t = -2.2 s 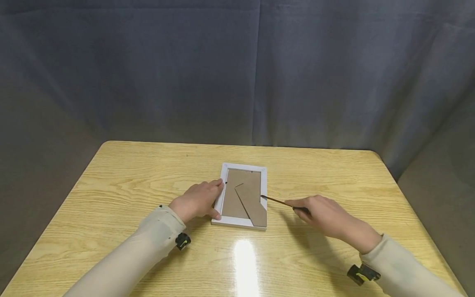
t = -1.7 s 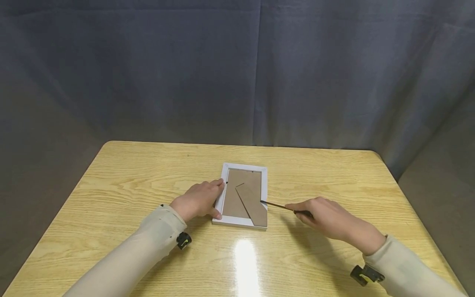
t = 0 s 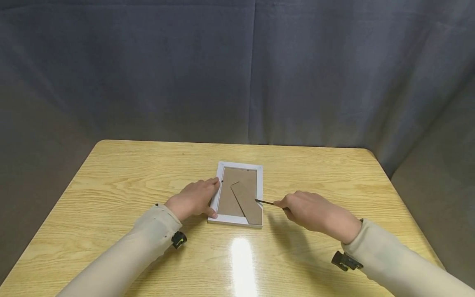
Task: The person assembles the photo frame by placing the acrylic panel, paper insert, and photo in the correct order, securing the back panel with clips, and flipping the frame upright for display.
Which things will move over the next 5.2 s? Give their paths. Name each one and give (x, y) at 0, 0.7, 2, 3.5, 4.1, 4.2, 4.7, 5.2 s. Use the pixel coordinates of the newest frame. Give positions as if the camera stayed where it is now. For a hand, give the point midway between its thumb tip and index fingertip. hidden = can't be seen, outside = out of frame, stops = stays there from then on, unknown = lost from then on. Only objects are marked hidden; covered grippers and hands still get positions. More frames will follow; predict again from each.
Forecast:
screwdriver with black and yellow handle: (284, 208) (284, 208) (273, 219) (268, 220) stops
right hand: (281, 204) (280, 203) (268, 214) stops

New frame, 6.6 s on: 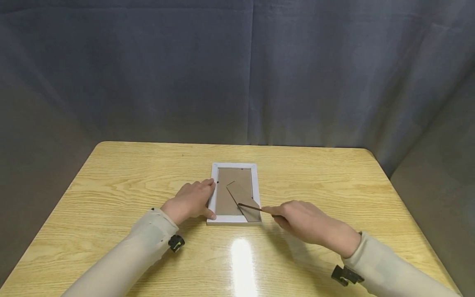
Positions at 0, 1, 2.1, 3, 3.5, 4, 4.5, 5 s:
screwdriver with black and yellow handle: (273, 214) (289, 196) (306, 181) (316, 180) (317, 186) (318, 188) stops
right hand: (268, 209) (283, 191) (300, 176) (310, 178) (313, 185) stops

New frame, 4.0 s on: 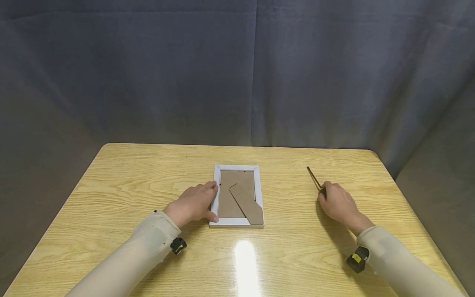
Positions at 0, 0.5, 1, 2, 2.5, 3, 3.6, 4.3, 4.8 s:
white photo frame with brown backing: (237, 195) (237, 195) (237, 195) (237, 195) (237, 195) (237, 195) (239, 189) (238, 182) (238, 178)
left hand: (221, 199) (221, 199) (221, 199) (220, 189) (219, 192) (219, 196) (222, 190) (222, 181) (221, 174)
right hand: (318, 188) (318, 190) (317, 187) (287, 184) (264, 190) (257, 200) (256, 192) (257, 184) (257, 182)

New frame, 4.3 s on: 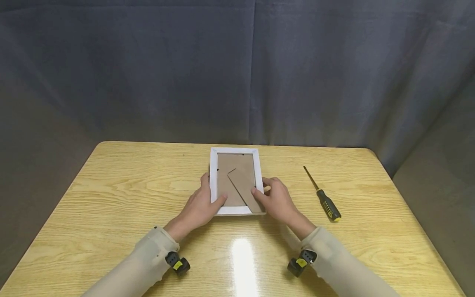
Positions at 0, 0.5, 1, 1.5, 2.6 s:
white photo frame with brown backing: (236, 181) (236, 177) (237, 173) (240, 170) (247, 170)
left hand: (220, 180) (218, 173) (220, 168) (227, 168) (259, 192)
right hand: (255, 183) (255, 181) (256, 177) (242, 178) (254, 166)

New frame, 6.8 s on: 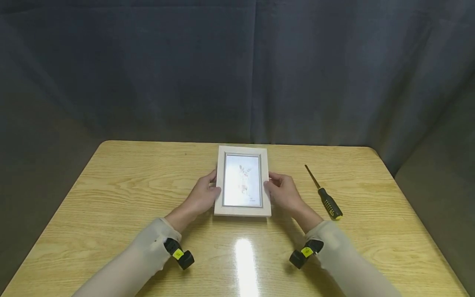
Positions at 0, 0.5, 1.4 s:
white photo frame with brown backing: (243, 181) (243, 188) (242, 190)
right hand: (265, 175) (263, 182) (261, 185)

